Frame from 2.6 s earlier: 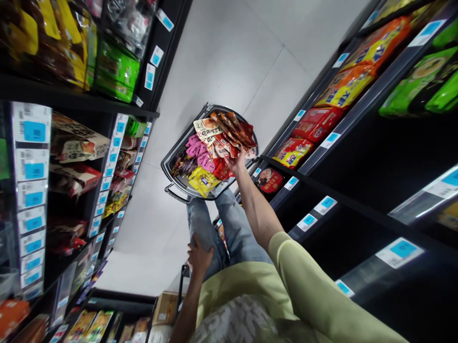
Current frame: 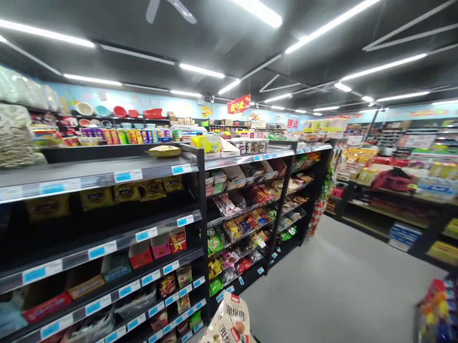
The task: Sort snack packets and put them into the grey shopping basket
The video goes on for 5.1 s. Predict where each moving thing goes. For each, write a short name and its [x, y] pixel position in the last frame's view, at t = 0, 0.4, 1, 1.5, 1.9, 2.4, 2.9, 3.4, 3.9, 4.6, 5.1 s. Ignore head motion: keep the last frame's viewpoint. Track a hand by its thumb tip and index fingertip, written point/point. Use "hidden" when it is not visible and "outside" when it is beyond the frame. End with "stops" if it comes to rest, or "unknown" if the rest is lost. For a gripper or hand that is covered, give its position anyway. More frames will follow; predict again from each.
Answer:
bunch of cream and red snack packets: [229, 324] [208, 337] outside outside outside outside outside outside outside outside outside
right hand: [234, 322]/[234, 296] [223, 342]/[230, 313] outside/[276, 340] outside outside outside outside outside/[282, 337] outside outside outside/[253, 338]

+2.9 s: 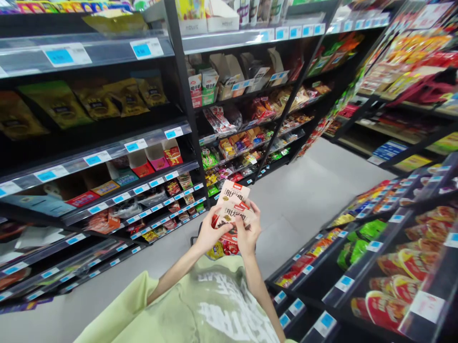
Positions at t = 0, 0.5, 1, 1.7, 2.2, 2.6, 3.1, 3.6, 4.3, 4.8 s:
bunch of cream and red snack packets: [232, 212] [228, 212] [222, 211] [218, 223] [217, 220] [216, 226] [213, 236] [208, 238] [206, 241] [210, 242]
left hand: [231, 226]/[224, 207] [222, 221]/[219, 207] [213, 216]/[213, 204] [215, 233]/[214, 220] [213, 231]/[212, 221] [199, 224]/[202, 222] [204, 236]/[204, 227] [201, 236]/[202, 230] [203, 237]/[206, 230] [208, 236]/[210, 229]
right hand: [239, 215]/[241, 207] [251, 211]/[249, 201] [242, 214]/[237, 213] [223, 220]/[228, 211] [222, 215]/[230, 205] [237, 213]/[246, 208] [226, 230]/[235, 223] [219, 233]/[228, 221] [222, 233]/[218, 228] [222, 232]/[219, 225]

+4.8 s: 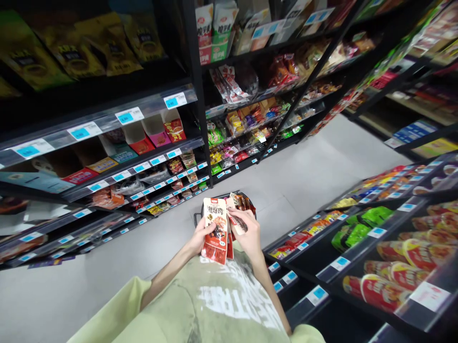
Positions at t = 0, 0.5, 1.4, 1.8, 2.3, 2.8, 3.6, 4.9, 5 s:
bunch of cream and red snack packets: [218, 230] [226, 225] [223, 230] [221, 232] [218, 230] [211, 215] [223, 220] [226, 222] [228, 222]
left hand: [216, 224]/[217, 215] [216, 219]/[215, 212] [212, 219]/[213, 212] [205, 222]/[209, 216] [196, 222]/[198, 221] [189, 205]/[186, 202] [220, 221]/[220, 212] [200, 218]/[199, 208] [199, 216]/[200, 209]
right hand: [232, 221]/[229, 214] [247, 214]/[252, 209] [226, 228]/[229, 211] [226, 228]/[229, 212] [227, 225]/[231, 209] [225, 212]/[232, 204] [222, 218]/[229, 204] [239, 214]/[245, 208] [239, 214]/[246, 207]

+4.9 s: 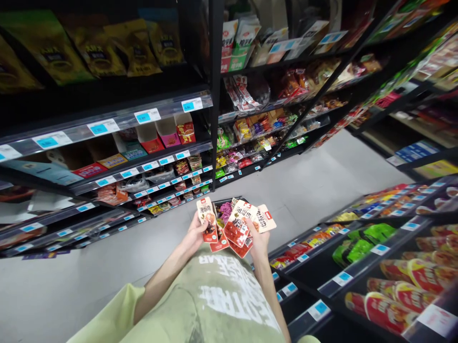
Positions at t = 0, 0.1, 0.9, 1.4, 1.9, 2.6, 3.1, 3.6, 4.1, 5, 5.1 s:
bunch of cream and red snack packets: [234, 227] [235, 226] [231, 223] [232, 226] [233, 223] [229, 224] [229, 226] [228, 232] [230, 234] [222, 227] [221, 226]
left hand: [209, 221]/[207, 210] [207, 219]/[208, 212] [219, 221]/[222, 219] [230, 231]/[235, 227] [231, 222]/[231, 214] [222, 220]/[220, 214] [218, 220]/[218, 215] [226, 229]/[225, 223] [211, 216]/[211, 214] [219, 221]/[219, 215] [218, 220]/[218, 213]
right hand: [247, 220]/[252, 214] [247, 220]/[253, 213] [236, 221]/[242, 215] [233, 221]/[239, 209] [235, 222]/[239, 213] [236, 222]/[238, 218] [240, 221]/[243, 215] [232, 233]/[229, 225] [241, 225]/[238, 221] [242, 227]/[238, 221] [243, 224]/[241, 219]

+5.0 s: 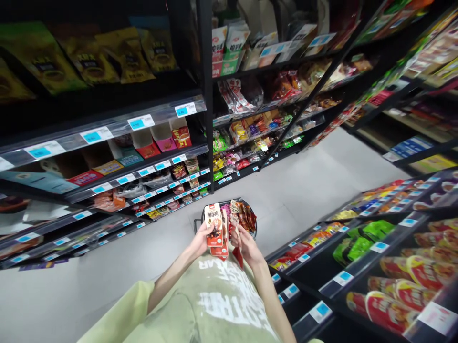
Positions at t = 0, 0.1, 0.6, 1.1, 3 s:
bunch of cream and red snack packets: [220, 232] [218, 230] [219, 233] [214, 230] [217, 203]
left hand: [215, 225]/[216, 219] [215, 225]/[215, 217] [219, 229]/[218, 218] [213, 223]/[214, 218] [212, 246]/[217, 192]
right hand: [239, 231]/[235, 224] [240, 228]/[238, 223] [230, 220]/[224, 217] [227, 216]/[220, 214] [224, 219]/[231, 194]

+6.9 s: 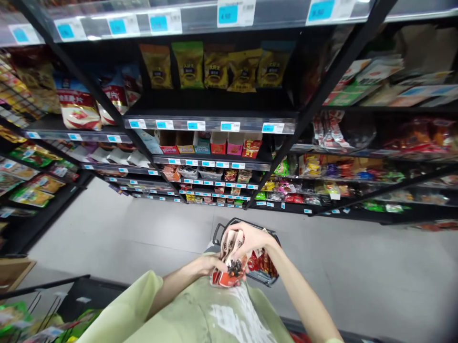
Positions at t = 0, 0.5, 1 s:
bunch of cream and red snack packets: [231, 258] [247, 281] [235, 275]
right hand: [237, 261]/[226, 240] [259, 302]/[246, 281] [245, 286]/[232, 263]

